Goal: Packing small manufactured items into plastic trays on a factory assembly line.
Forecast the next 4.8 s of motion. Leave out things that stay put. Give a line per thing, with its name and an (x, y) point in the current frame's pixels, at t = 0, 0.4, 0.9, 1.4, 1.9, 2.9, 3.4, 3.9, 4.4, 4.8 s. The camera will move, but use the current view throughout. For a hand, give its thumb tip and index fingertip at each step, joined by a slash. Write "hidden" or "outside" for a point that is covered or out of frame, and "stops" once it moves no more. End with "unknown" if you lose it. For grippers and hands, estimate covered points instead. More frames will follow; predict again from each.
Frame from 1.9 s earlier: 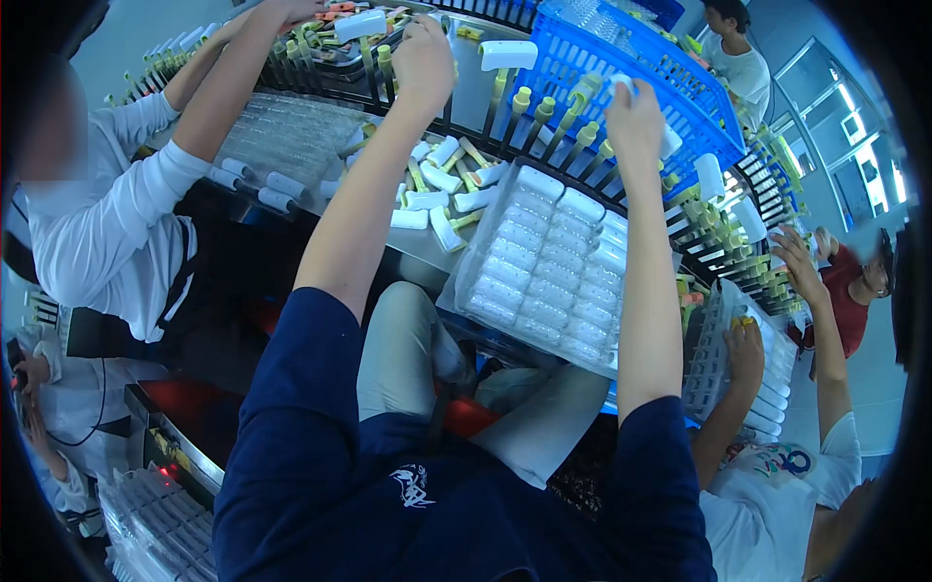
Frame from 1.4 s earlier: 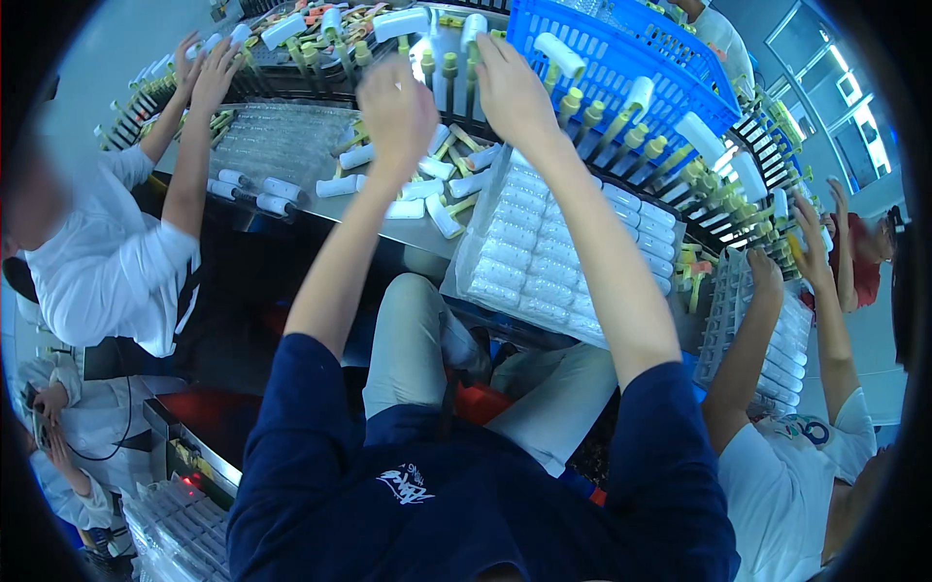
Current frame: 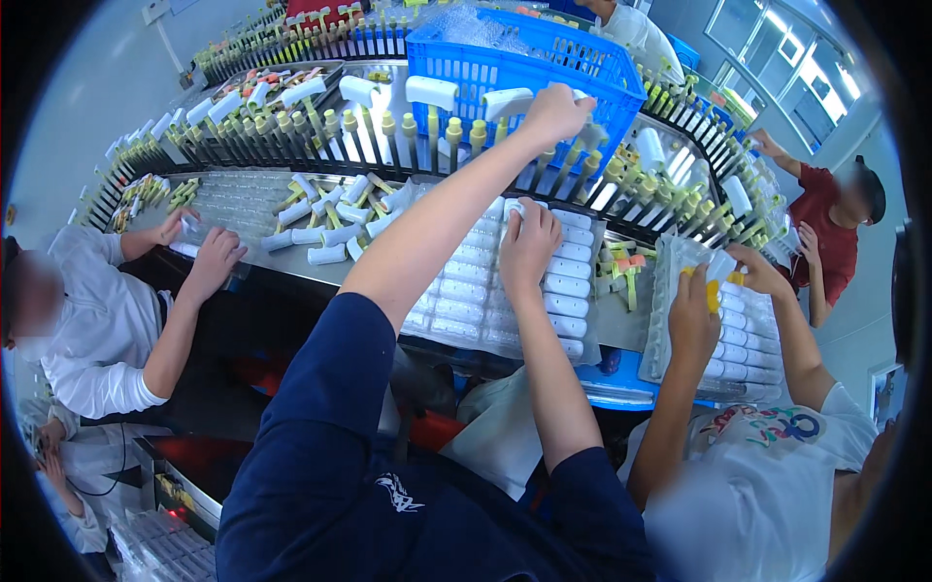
white plastic shell: (581, 99) (545, 94) (493, 91) (447, 91) (447, 91) (447, 91) hidden hidden hidden hidden
white plastic shell: (513, 211) (520, 211) (595, 160) (510, 109) (429, 95) (293, 95) (293, 95) hidden hidden hidden
white plastic shell: (483, 206) (483, 206) (483, 206) (488, 206) (502, 207) (419, 81) (341, 62) (292, 79) (244, 98) hidden
left hand: (598, 103)/(572, 102) (550, 108)/(538, 101) (477, 108)/(461, 84) (485, 206)/(488, 190) (492, 208)/(499, 194) (405, 84)/(421, 67) (348, 71)/(332, 74) (285, 83)/(284, 72) (239, 103)/(237, 92) (219, 120)/(206, 97)
right hand: (515, 216)/(522, 204) (519, 212)/(530, 198) (603, 140)/(605, 140) (502, 120)/(500, 106) (406, 102)/(423, 92) (515, 250)/(520, 233) stops

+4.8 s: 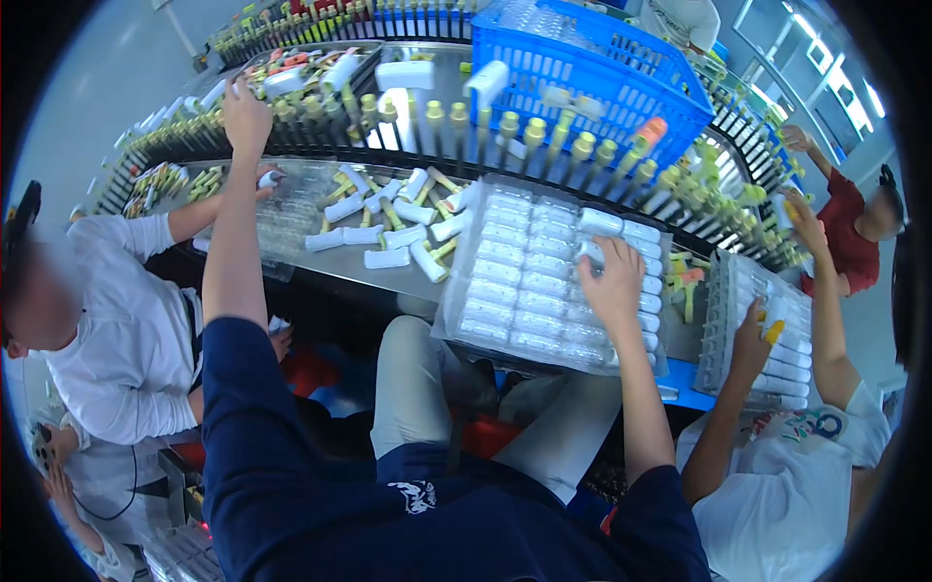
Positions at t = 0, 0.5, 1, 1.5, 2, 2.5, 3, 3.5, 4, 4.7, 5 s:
white plastic shell: (601, 223) (601, 223) (601, 223) (601, 223) (601, 223) (601, 223) (601, 223) (601, 223) (616, 226) (554, 54) (500, 52)
white plastic shell: (591, 252) (659, 217) (666, 121) (552, 63) (455, 79) (455, 79) hidden hidden hidden hidden hidden
white plastic shell: (648, 304) (648, 304) (648, 304) (622, 229) (583, 148) (537, 74) (496, 71) (461, 71) (461, 71) hidden hidden
white plastic shell: (634, 365) (634, 365) (634, 365) (634, 365) (634, 365) (634, 365) (634, 365) (636, 361) (646, 355) (669, 315) (667, 315)
left hand: (254, 99)/(239, 73) (570, 265)/(577, 249) (649, 324)/(655, 302) (667, 319)/(685, 297) (674, 332)/(691, 298) (543, 84)/(524, 65) (484, 82)/(467, 63) (541, 192)/(553, 182) (606, 224)/(612, 208) (553, 68)/(542, 52) (517, 62)/(509, 71)
right hand: (586, 260)/(597, 243) (658, 212)/(660, 211) (657, 117)/(667, 113) (533, 63)/(559, 67) (451, 119)/(468, 71) (675, 314)/(672, 301) (660, 322)/(661, 311) (643, 375)/(646, 358) (642, 365)/(645, 345) (671, 320)/(676, 301) (671, 318)/(675, 300)

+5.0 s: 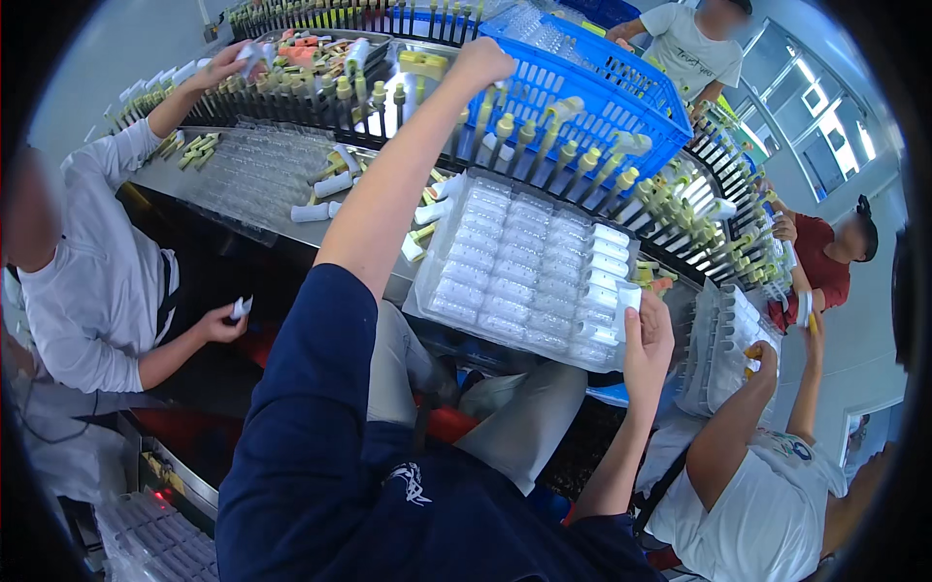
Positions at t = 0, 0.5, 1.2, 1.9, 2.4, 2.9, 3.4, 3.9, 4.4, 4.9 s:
white plastic shell: (492, 53) (427, 51) hidden hidden hidden hidden hidden hidden hidden hidden
white plastic shell: (628, 304) (622, 292) (517, 77) hidden hidden hidden hidden hidden hidden hidden
white plastic shell: (599, 333) (599, 333) (599, 333) (594, 329) (582, 328) (609, 320) (588, 313) (601, 318) (599, 317) (701, 178)
white plastic shell: (612, 236) (612, 236) (612, 236) (612, 236) (605, 232) (626, 223) (558, 263) (564, 270) stops
left hand: (506, 64)/(497, 72) (421, 70)/(408, 54) (497, 282)/(496, 268) (579, 315)/(583, 305) (588, 228)/(592, 218) (618, 229)/(607, 217) (561, 276)/(550, 273) (570, 281)/(562, 270) stops
right hand: (631, 309)/(636, 293) (634, 286)/(627, 271) (508, 84)/(529, 76) (593, 346)/(598, 326) (579, 335)/(586, 319) (607, 331)/(615, 315) (587, 307)/(586, 297) (601, 310)/(597, 306) (601, 309)/(596, 301) (698, 161)/(695, 157)

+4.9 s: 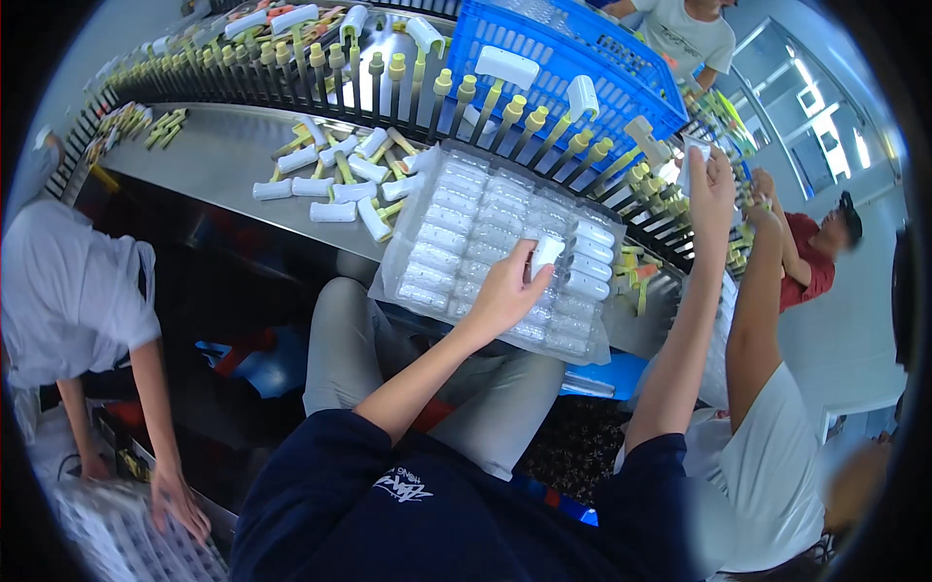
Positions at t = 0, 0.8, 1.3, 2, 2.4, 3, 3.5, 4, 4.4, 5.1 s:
white plastic shell: (695, 166) (507, 56) (522, 65) (522, 65) hidden hidden hidden hidden hidden hidden
white plastic shell: (546, 255) (544, 260) (541, 249) (631, 114) (564, 79) (464, 45) (464, 45) hidden hidden hidden
white plastic shell: (594, 234) (594, 234) (594, 234) (594, 234) (594, 234) (594, 234) (597, 234) (599, 203) stops
white plastic shell: (587, 287) (587, 287) (587, 287) (589, 286) (582, 283) (583, 282) (588, 285) (617, 291) (604, 286) (600, 280)
left hand: (549, 270)/(539, 253) (552, 273)/(538, 252) (546, 262)/(535, 247) (631, 119)/(620, 101) (565, 95)/(568, 76) (586, 228)/(592, 220) (599, 243)/(593, 226) (607, 208)/(597, 193) stops
right hand: (694, 148)/(689, 144) (486, 76)/(519, 55) (599, 271)/(620, 260) (570, 290)/(595, 280) (567, 288)/(596, 281) (566, 285)/(595, 275) (575, 290)/(596, 279) (610, 296)/(622, 290) (597, 288)/(614, 281) (593, 280)/(610, 272)

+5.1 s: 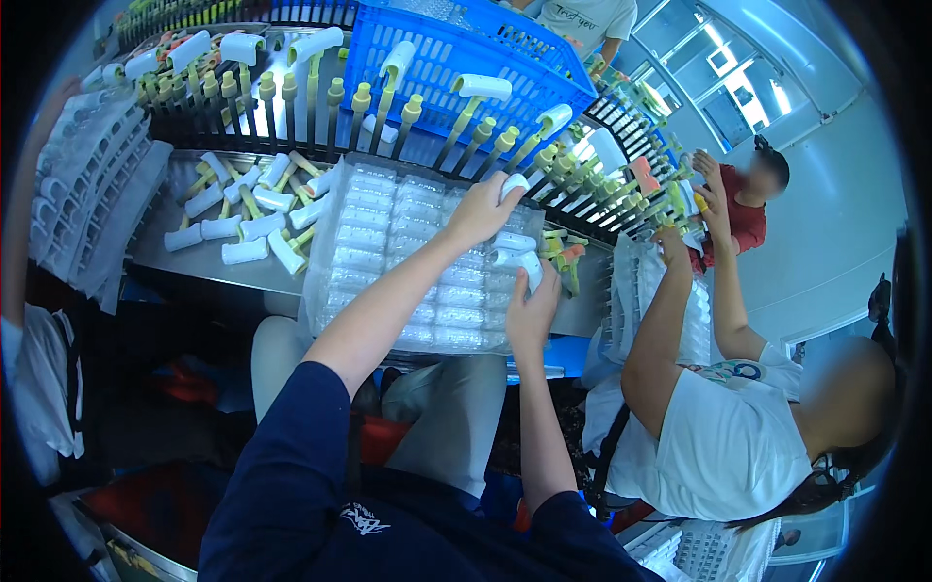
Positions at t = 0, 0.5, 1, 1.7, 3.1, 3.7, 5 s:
white plastic shell: (514, 186) (544, 190) (552, 96) (431, 66) hidden hidden hidden
white plastic shell: (515, 242) (515, 242) (515, 242) (515, 242) (525, 223) (503, 73) hidden
white plastic shell: (530, 271) (529, 270) (522, 267) (526, 271) (527, 263) (528, 264) (413, 60)
left hand: (523, 191)/(509, 189) (550, 201)/(538, 177) (555, 109)/(535, 103) (497, 192)/(506, 178) (529, 230)/(524, 213) (506, 79)/(479, 76) (528, 236)/(529, 214)
right hand: (522, 272)/(539, 261) (521, 272)/(538, 262) (515, 271)/(531, 259) (517, 274)/(534, 261) (520, 265)/(534, 255) (521, 267)/(535, 257) (407, 95)/(429, 54)

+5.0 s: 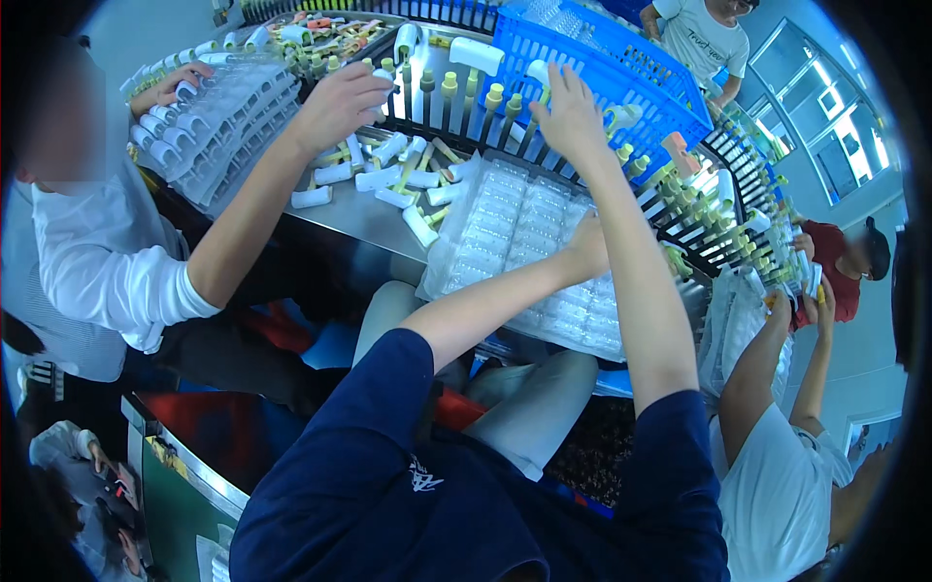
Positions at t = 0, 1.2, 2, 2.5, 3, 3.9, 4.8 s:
clear plastic tray with liner sheet: (532, 255) (532, 255) (546, 250) (456, 321) (458, 409) hidden hidden
left hand: (633, 249)/(636, 229) (506, 77)/(513, 47) (424, 254)/(425, 245) (283, 303)/(288, 294) (336, 331)/(330, 308) (518, 303)/(542, 287) (562, 394)/(572, 389)
right hand: (533, 102)/(553, 67) (609, 291)/(612, 283) (662, 302)/(657, 297) (751, 438)/(781, 354) outside/(535, 436) unknown

